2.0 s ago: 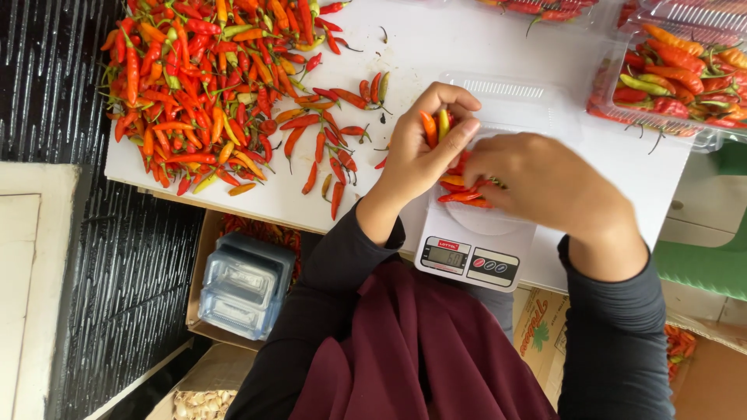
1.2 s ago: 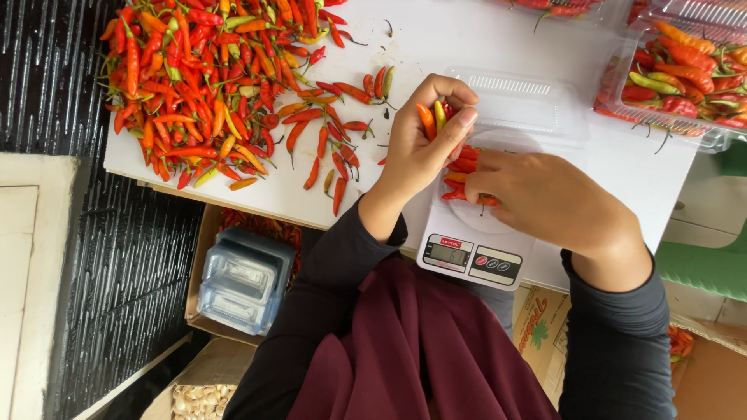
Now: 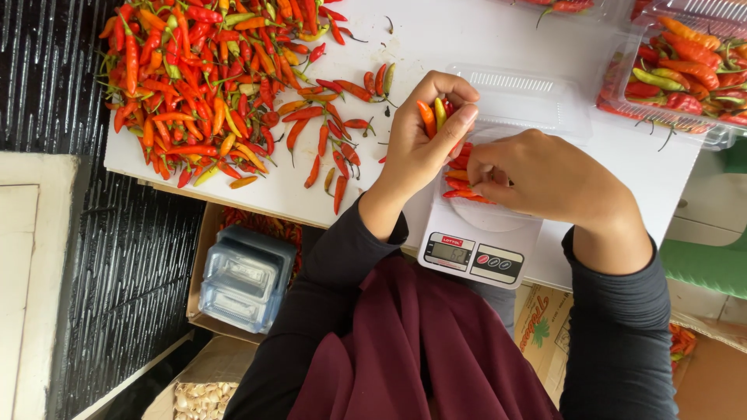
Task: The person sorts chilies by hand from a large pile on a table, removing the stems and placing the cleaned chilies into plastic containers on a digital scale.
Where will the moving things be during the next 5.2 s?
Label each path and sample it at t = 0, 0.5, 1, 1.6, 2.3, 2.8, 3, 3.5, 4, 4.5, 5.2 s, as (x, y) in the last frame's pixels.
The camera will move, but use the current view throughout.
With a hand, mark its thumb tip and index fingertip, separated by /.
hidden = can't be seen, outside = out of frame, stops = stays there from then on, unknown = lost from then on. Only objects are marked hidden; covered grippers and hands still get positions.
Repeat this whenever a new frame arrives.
handful of red, orange and yellow chilies: (434, 117) (434, 118) (437, 118) (449, 129) (438, 121) (436, 121) (438, 121) (451, 117) (461, 136) (476, 149) (481, 162)
left hand: (471, 109)/(473, 104) (471, 109)/(473, 104) (474, 112)/(476, 105) (494, 130)/(471, 127) (478, 112)/(467, 118) (478, 112)/(466, 119) (480, 112)/(468, 119) (472, 113)/(473, 116) (498, 144)/(476, 125) (505, 149)/(500, 149) (517, 173)/(508, 151)
right hand: (487, 183)/(485, 195) (474, 186)/(482, 167) (478, 154)/(490, 141) (475, 156)/(485, 143) (483, 204)/(481, 203) (485, 202)/(480, 203) (472, 199)/(471, 203) (479, 150)/(479, 93) (488, 146)/(481, 139) (539, 178)/(553, 171) (532, 211)/(525, 204)

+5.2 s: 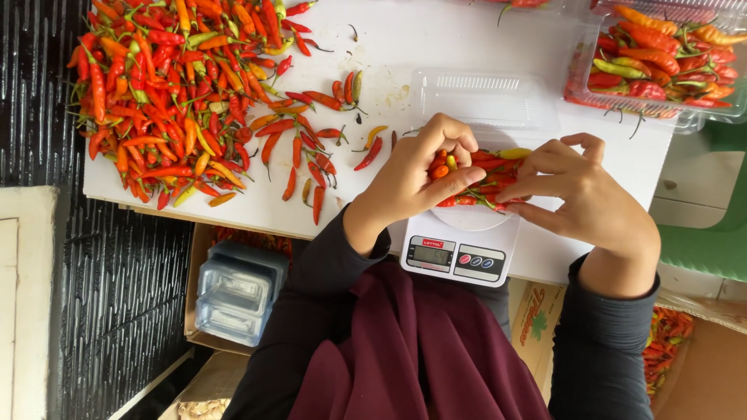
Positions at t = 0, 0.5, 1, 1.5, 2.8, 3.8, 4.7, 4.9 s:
handful of red, orange and yellow chilies: (444, 166) (445, 164) (455, 175) (463, 191) (452, 169) (458, 174) (435, 172) (448, 168)
left hand: (479, 174)/(469, 153) (477, 172)/(471, 151) (488, 186)/(478, 155) (499, 207)/(492, 172) (439, 183)/(465, 159) (484, 174)/(485, 170) (439, 175)/(465, 155) (441, 173)/(473, 146)
right hand: (506, 208)/(498, 202) (501, 206)/(504, 208) (497, 199)/(495, 165) (492, 193)/(492, 183) (514, 175)/(525, 164) (518, 175)/(524, 175) (516, 168)/(521, 166) (503, 174)/(512, 162)

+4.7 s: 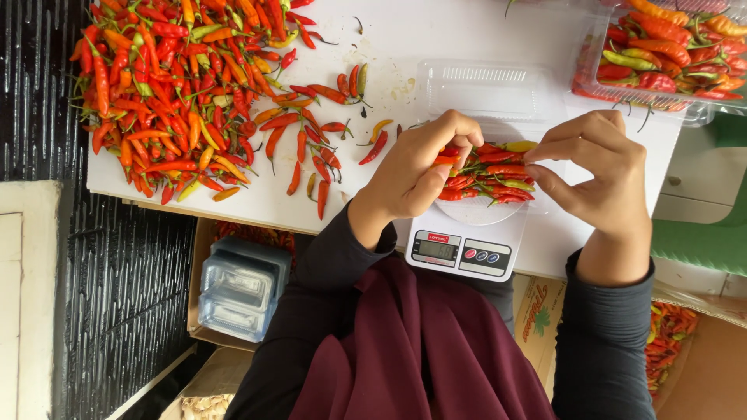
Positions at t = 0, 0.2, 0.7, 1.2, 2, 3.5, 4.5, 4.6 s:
handful of red, orange and yellow chilies: (445, 163) (457, 160) (469, 162) (458, 164) (433, 139) (462, 149) (452, 150) (453, 149)
yellow-green chili: hidden hidden hidden (527, 179) (509, 147) hidden hidden hidden
orange-red chili: hidden hidden hidden hidden hidden hidden (493, 141) (510, 146)
left hand: (448, 167)/(475, 147) (449, 166)/(482, 138) (470, 169)/(503, 141) (485, 166)/(494, 162) (446, 131)/(471, 124) (460, 163)/(497, 110) (479, 149)/(470, 149) (481, 152)/(473, 149)
right hand: (525, 161)/(530, 159) (512, 166)/(522, 154) (477, 178)/(484, 175) (545, 175)/(563, 171) (514, 144)/(511, 134) (484, 148)/(476, 146) (502, 153)/(496, 134) (501, 152)/(488, 137)

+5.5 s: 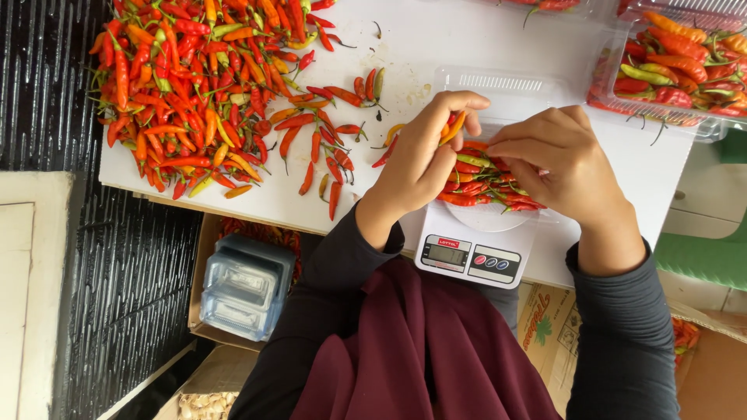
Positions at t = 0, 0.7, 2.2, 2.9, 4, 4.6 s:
handful of red, orange and yellow chilies: (452, 126) (492, 151) (490, 139) (498, 160) (463, 135) (465, 136)
left hand: (444, 144)/(482, 108) (491, 163)/(519, 130) (479, 145)/(517, 122) (498, 168)/(526, 131) (463, 145)/(496, 108) (464, 146)/(500, 111)
right hand: (508, 148)/(491, 153) (511, 158)/(517, 132) (507, 167)/(514, 164) (513, 168)/(514, 150) (515, 152)/(511, 142) (502, 157)/(500, 153)

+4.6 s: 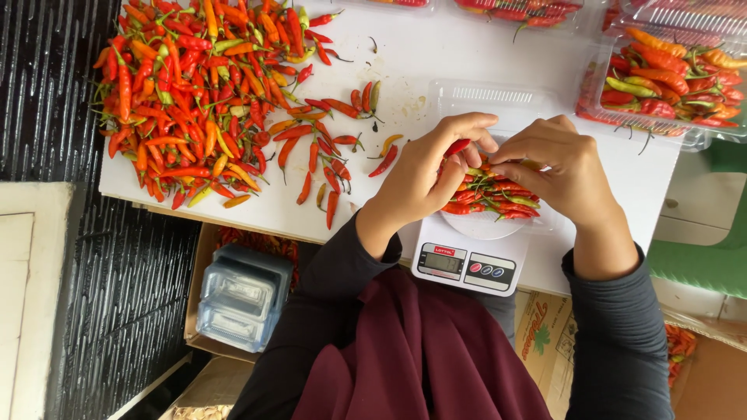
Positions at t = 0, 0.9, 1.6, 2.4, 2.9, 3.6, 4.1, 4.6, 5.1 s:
handful of red, orange and yellow chilies: (458, 147) (468, 138) (451, 144) (480, 138) (488, 160) hidden hidden hidden hidden
left hand: (457, 156)/(490, 123) (476, 147)/(485, 99) (448, 153)/(489, 121) (480, 153)/(501, 106) (493, 169)/(505, 133) (483, 151)/(497, 142) (477, 158)/(497, 154) (400, 195)/(417, 185) (263, 193)/(265, 177)
right hand: (494, 167)/(492, 164) (495, 163)/(491, 157) (481, 153)/(496, 149) (508, 149)/(507, 121) (513, 167)/(513, 152) (522, 182)/(523, 178) (511, 161)/(519, 160) (526, 156)/(535, 158) (343, 203)/(327, 195)

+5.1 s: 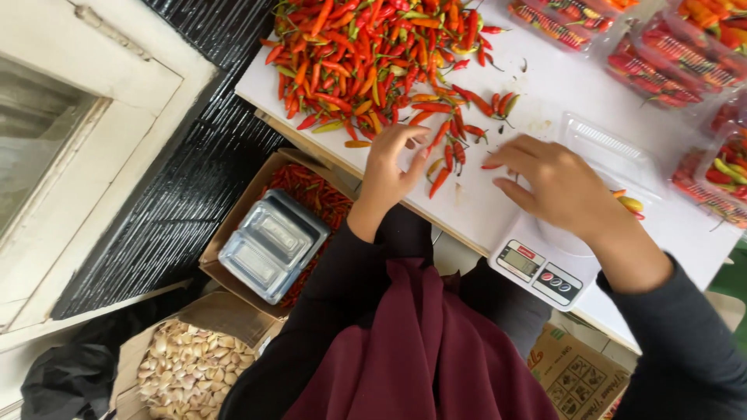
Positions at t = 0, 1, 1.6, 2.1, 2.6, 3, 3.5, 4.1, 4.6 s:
small bunch of red and orange chilies: hidden (403, 119) (352, 120) (357, 128) (377, 133) (364, 142) (348, 139) (357, 137) (425, 159)
pair of orange chilies: hidden hidden hidden hidden hidden hidden hidden (423, 106) (498, 105)
left hand: (427, 147)/(430, 135) (418, 139)/(407, 104) (351, 126)/(360, 110) (363, 134)/(367, 120) (385, 137)/(384, 113) (361, 135)/(362, 118) (346, 134)/(339, 110) (358, 134)/(354, 110) (427, 149)/(434, 128)
right hand: (498, 178)/(487, 168) (411, 132)/(414, 118) (444, 117)/(439, 100) (449, 112)/(437, 101) (417, 128)/(420, 116) (405, 105)/(399, 78) (372, 106)/(357, 62) (424, 109)/(418, 100) (489, 120)/(498, 120)

